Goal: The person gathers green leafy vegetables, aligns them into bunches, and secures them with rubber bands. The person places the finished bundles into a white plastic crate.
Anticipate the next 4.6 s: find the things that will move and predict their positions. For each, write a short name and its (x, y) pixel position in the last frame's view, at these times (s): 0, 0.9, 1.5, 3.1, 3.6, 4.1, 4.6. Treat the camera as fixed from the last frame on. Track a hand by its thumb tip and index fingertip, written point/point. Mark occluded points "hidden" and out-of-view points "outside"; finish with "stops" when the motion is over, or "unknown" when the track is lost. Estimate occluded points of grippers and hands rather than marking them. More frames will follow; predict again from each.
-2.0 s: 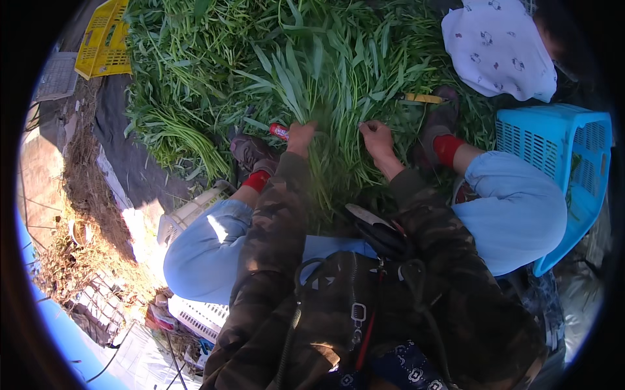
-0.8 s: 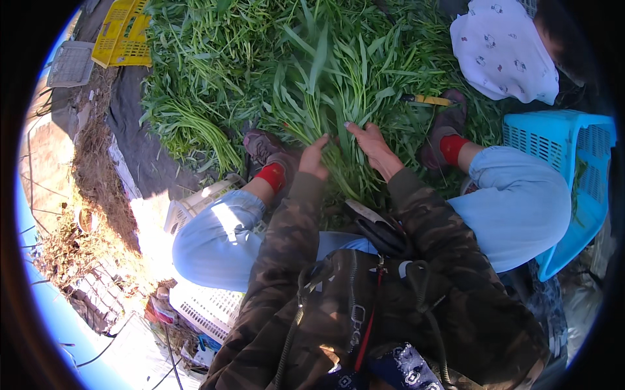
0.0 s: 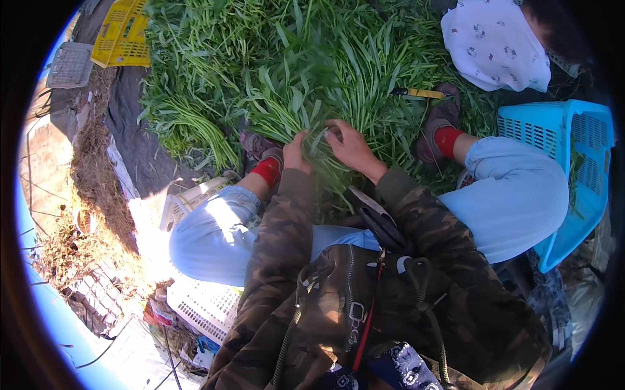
bunch of green leafy vegetables: (305, 127) (323, 107) (307, 121) (310, 125) (301, 124) (266, 126) (281, 130)
left hand: (302, 130)/(307, 128) (320, 124)/(322, 120) (314, 126)/(309, 129) (325, 140)/(323, 134) (316, 139)/(315, 133) (292, 134)/(272, 128) (306, 144)/(292, 136)
right hand: (326, 133)/(327, 126) (339, 124)/(346, 120) (373, 118)/(376, 119) (345, 124)/(356, 119) (327, 119)/(328, 130) (288, 115)/(292, 98) (305, 128)/(302, 120)

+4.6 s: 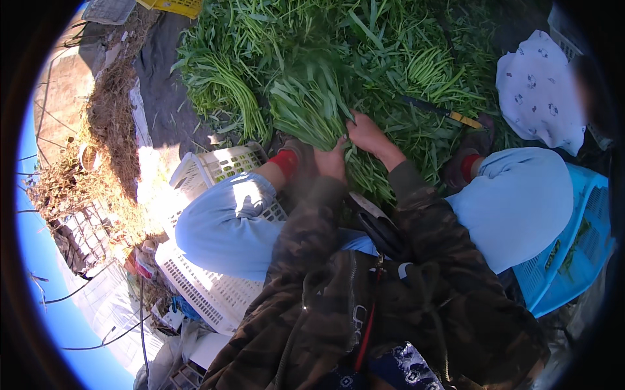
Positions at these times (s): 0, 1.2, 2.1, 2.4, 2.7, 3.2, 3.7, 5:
bunch of green leafy vegetables: (322, 117) (289, 110) (297, 143) (309, 135) (307, 134) (288, 127) (268, 131) (236, 81)
left hand: (343, 138)/(331, 126) (336, 137)/(328, 109) (309, 144)/(311, 132) (316, 129)/(321, 132) (308, 121)/(321, 131) (293, 98)/(292, 119) (287, 137)/(279, 135) (215, 107)/(218, 93)
right hand: (347, 122)/(344, 113) (322, 132)/(310, 86) (335, 124)/(302, 92) (335, 110)/(313, 76) (342, 108)/(330, 126) (272, 137)/(276, 113) (248, 150)/(264, 115) (442, 45)/(440, 46)

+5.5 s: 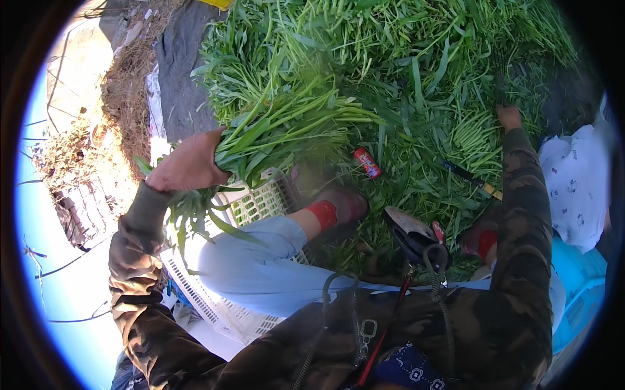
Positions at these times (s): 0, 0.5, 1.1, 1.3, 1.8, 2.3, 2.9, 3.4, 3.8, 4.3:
bunch of green leafy vegetables: (256, 141) (228, 174) (210, 193) (217, 187) (218, 180) (214, 191) (219, 179) (193, 182) (213, 208) (206, 213)
black wire comb tool: (501, 90) (473, 99) (334, 183) (382, 148) (424, 131) (455, 134) (456, 115) (460, 130) (429, 145) (426, 141)
left hand: (231, 174)/(241, 139) (212, 209)/(222, 170) (205, 232)/(215, 195) (208, 227)/(221, 193) (204, 227)/(214, 196) (196, 225)/(202, 197) (197, 187)/(217, 154) (186, 193)/(189, 175) (193, 218)/(201, 205) (183, 212)/(194, 202)
right hand: (498, 104)/(501, 108) (467, 138)/(466, 127) (369, 186)/(382, 178) (413, 151)/(421, 152) (445, 136)/(452, 141) (465, 133)/(474, 142) (472, 125)/(480, 144) (475, 137)/(482, 155) (450, 142)/(466, 159) (449, 137)/(467, 153)

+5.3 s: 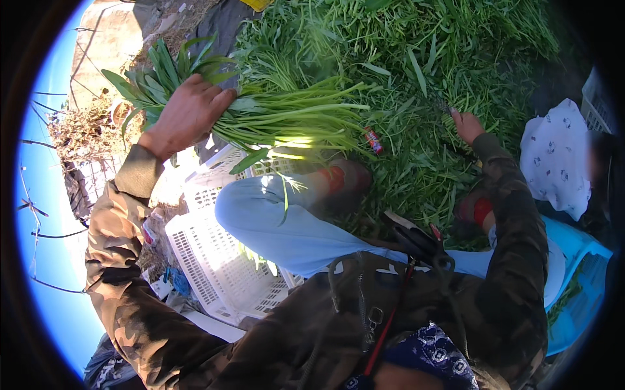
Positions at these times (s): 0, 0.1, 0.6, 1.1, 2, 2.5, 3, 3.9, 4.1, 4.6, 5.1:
bunch of green leafy vegetables: (244, 112) (244, 115) (241, 99) (233, 107) (232, 111) (240, 107) (245, 114) (226, 133) (242, 163) (286, 137) (341, 122)
black wire comb tool: (441, 103) (418, 86) (430, 90) (441, 109) (363, 107) (360, 108) (377, 110) hidden hidden hidden hidden
left hand: (212, 111)/(229, 95) (210, 116)/(227, 101) (222, 122)/(230, 106) (226, 128)/(233, 122) (234, 128)/(241, 116) (231, 140)/(242, 121) (227, 140)/(237, 119) (202, 136)/(217, 118) (208, 154)/(236, 143) (241, 77)/(284, 66) (276, 112)/(319, 81)
right hand: (448, 112)/(459, 129) (431, 96)/(441, 115) (441, 101)/(447, 120) (450, 119)/(451, 129) (389, 110)/(397, 118) (387, 107)/(395, 115) (400, 107)/(419, 120) (455, 85)/(465, 68) (360, 91)/(342, 56) (378, 180)/(298, 162) (362, 158)/(355, 140)

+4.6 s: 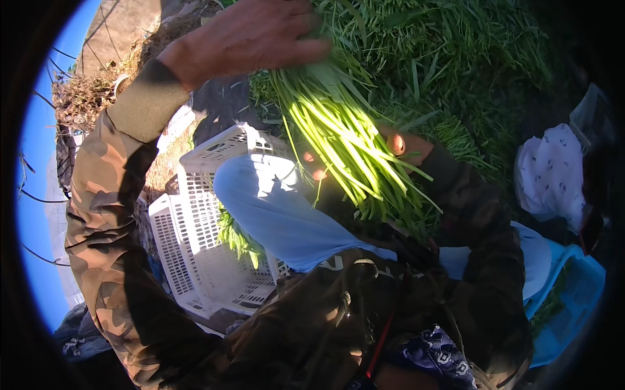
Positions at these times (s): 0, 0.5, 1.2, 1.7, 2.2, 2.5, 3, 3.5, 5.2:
bunch of green leafy vegetables: (317, 97) (359, 108) (386, 143) (390, 154) (395, 162) (392, 158) (308, 112) (306, 99) (389, 147)
left hand: (287, 40)/(329, 39) (298, 91)/(346, 67) (392, 139)/(410, 144) (395, 149)/(410, 156) (396, 173)/(401, 171) (393, 173)/(398, 172) (316, 111)/(314, 119) (317, 115)/(310, 122) (393, 167)/(396, 165)
right hand: (402, 137)/(317, 130) (374, 141)/(367, 129) (396, 153)/(403, 152) (404, 148)/(412, 160) (404, 157)/(414, 159) (398, 164)/(402, 160) (465, 113)/(465, 103) (484, 123)/(479, 115) (399, 146)/(391, 155)

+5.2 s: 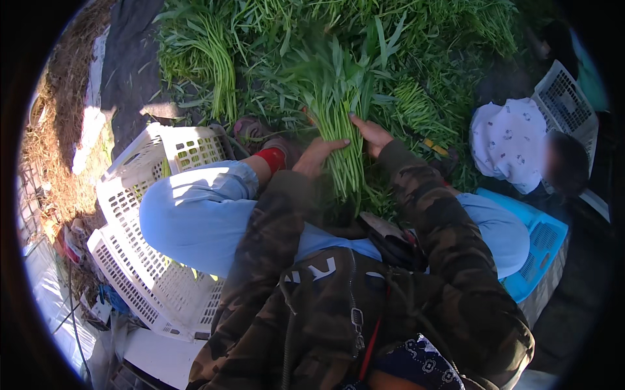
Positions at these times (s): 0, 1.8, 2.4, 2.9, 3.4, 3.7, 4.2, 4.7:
left hand: (347, 141)/(348, 137) (345, 123)/(353, 128) (353, 123)/(357, 128) (357, 125)/(358, 124) (345, 129)/(354, 130) (345, 132)/(350, 131) (342, 135)/(347, 137) (334, 135)/(339, 134)
right hand: (349, 114)/(339, 124) (369, 121)/(366, 125) (364, 135)/(360, 133) (348, 169)/(347, 162) (372, 131)/(369, 130) (341, 140)/(356, 131) (353, 120)/(354, 128) (360, 139)/(366, 141)

